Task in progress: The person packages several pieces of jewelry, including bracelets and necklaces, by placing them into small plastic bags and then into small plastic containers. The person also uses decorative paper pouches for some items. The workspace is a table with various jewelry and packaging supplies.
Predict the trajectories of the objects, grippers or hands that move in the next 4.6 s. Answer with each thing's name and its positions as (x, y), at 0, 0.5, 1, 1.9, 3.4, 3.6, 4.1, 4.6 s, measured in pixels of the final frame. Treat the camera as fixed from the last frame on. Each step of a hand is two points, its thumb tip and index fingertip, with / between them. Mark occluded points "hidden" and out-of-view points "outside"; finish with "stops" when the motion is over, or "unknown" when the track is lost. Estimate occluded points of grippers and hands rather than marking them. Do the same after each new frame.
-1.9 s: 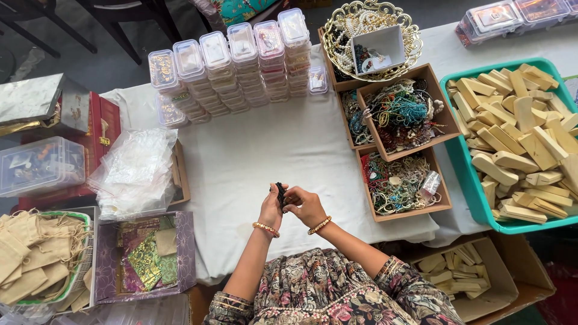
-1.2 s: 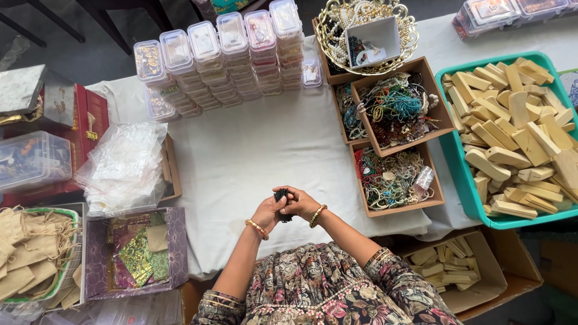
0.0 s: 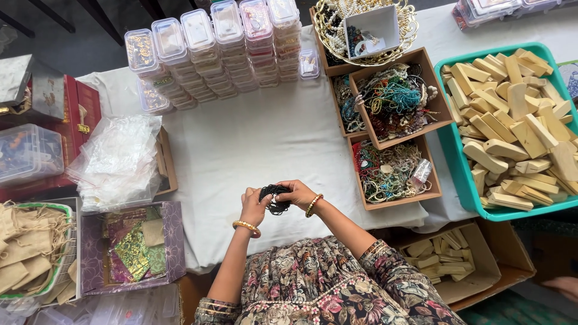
black beaded necklace: (275, 199) (292, 201) (292, 192) (285, 197) (290, 182) (295, 182) (294, 183) (310, 184)
small clear plastic bag: hidden hidden hidden hidden hidden hidden (88, 209) (107, 173)
left hand: (270, 195)/(267, 194) (291, 196)/(289, 192) (285, 192)/(281, 180) (275, 186)/(273, 181) (119, 168)/(83, 180) (114, 180)/(82, 186) (74, 229)/(49, 233) (124, 186)/(128, 189)
right hand: (276, 197)/(270, 189) (304, 169)/(271, 179) (301, 174)/(283, 172) (294, 175)/(272, 180) (285, 179)/(284, 169) (289, 179)/(289, 169) (288, 179)/(286, 169) (304, 180)/(304, 169)

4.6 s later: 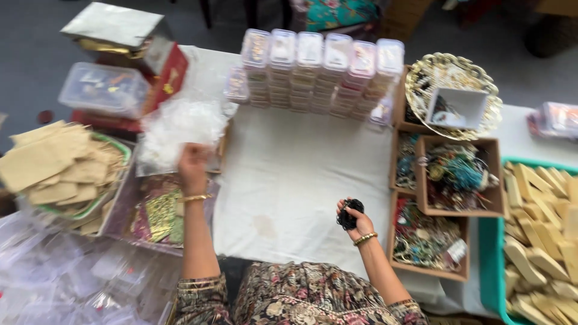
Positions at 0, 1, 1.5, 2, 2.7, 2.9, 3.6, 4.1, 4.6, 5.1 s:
black beaded necklace: (350, 214) (355, 230) (343, 228) (330, 215) (323, 219) (322, 220) (325, 212) (323, 202) (315, 196) (306, 194)
small clear plastic bag: (193, 132) (292, 167) (302, 175) (305, 180) (305, 186) (307, 187) (304, 192) stops
left hand: (202, 148)/(203, 152) (301, 196)/(307, 187) (305, 194)/(303, 194) (310, 202)/(308, 202) (318, 203)/(317, 203) (321, 206)/(321, 205) (316, 206)/(321, 199) (315, 207)/(321, 199) (315, 203)/(319, 195) (287, 198)/(283, 181)
right hand: (346, 208)/(348, 198) (353, 223)/(353, 212) (340, 222)/(340, 211) (327, 210)/(326, 199) (319, 215)/(318, 209) (318, 216)/(317, 211) (328, 214)/(336, 205) (319, 211)/(329, 200) (322, 210)/(326, 199) (318, 201)/(318, 198)

